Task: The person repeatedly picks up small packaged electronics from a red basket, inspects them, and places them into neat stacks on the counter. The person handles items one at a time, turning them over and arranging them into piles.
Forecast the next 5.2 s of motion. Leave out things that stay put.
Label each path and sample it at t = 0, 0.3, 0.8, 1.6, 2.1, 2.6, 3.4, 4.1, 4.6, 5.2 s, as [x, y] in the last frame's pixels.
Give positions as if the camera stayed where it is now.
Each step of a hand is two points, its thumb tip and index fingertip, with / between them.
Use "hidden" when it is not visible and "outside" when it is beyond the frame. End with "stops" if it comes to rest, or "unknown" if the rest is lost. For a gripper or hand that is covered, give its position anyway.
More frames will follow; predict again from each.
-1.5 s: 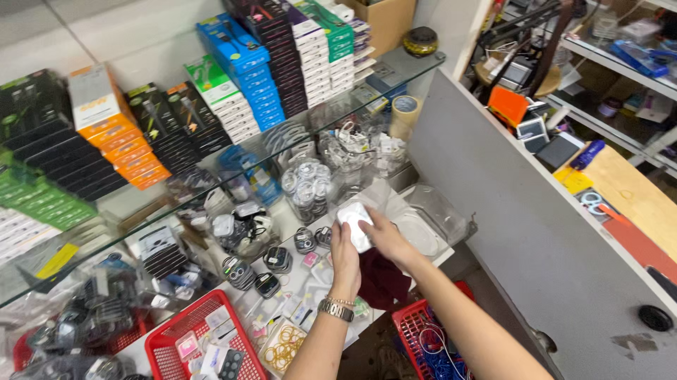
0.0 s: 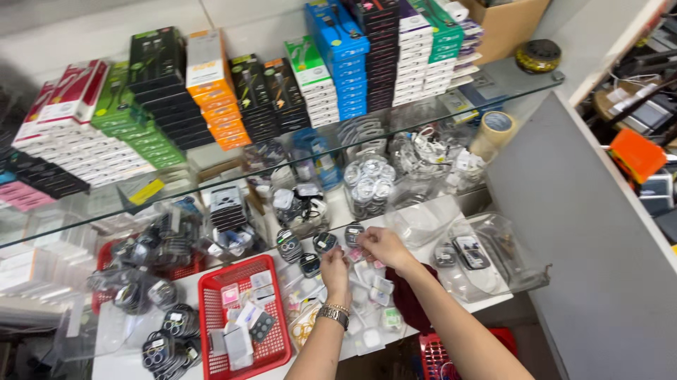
stack of clear lens protector cases: [289, 244] [289, 244] [282, 246] [462, 225] [454, 276] [450, 284] stops
stack of clear lens protector cases: hidden hidden hidden [279, 252] [279, 252] [279, 252] [285, 252] [292, 240] [421, 232] [474, 285]
left hand: [339, 247]/[342, 246] [276, 256]/[269, 251] [277, 249]/[275, 246] [426, 224]/[426, 224] [440, 247]/[436, 238] [431, 244]/[432, 238] [264, 254]/[257, 246] [287, 238]/[282, 229] [402, 229]/[406, 224] [461, 240]/[465, 241]
right hand: [359, 241]/[359, 244] [312, 247]/[309, 239] [289, 240]/[296, 236] [473, 220]/[465, 221] [452, 271]/[451, 268] [455, 263]/[457, 263] [301, 244]/[300, 241] [299, 233]/[301, 226] [430, 224]/[422, 214] [482, 277]/[479, 270]

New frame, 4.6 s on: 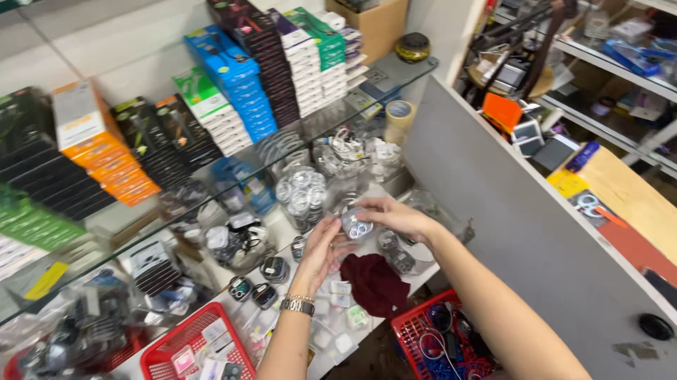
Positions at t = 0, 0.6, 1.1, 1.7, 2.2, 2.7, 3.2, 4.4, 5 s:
stack of clear lens protector cases: [357, 224] [420, 258] stops
stack of dark lens protector cases: [239, 287] [239, 287] [239, 287] [239, 287] [240, 298] [229, 274] [318, 225] hidden [435, 243]
left hand: [339, 226]/[342, 221] [394, 220]/[398, 220] [377, 219]/[385, 217] [273, 272]/[273, 270] [226, 298]/[246, 292] [222, 280]/[219, 278] [311, 227]/[306, 221] [409, 223]/[407, 215] [306, 236]/[305, 230]
right hand: [361, 214]/[353, 208] [425, 248]/[421, 243] [422, 239]/[420, 233] [287, 269]/[283, 269] [242, 286]/[243, 287] [242, 269]/[241, 268] [325, 222]/[322, 219] [419, 230]/[417, 228] [311, 229]/[315, 228]

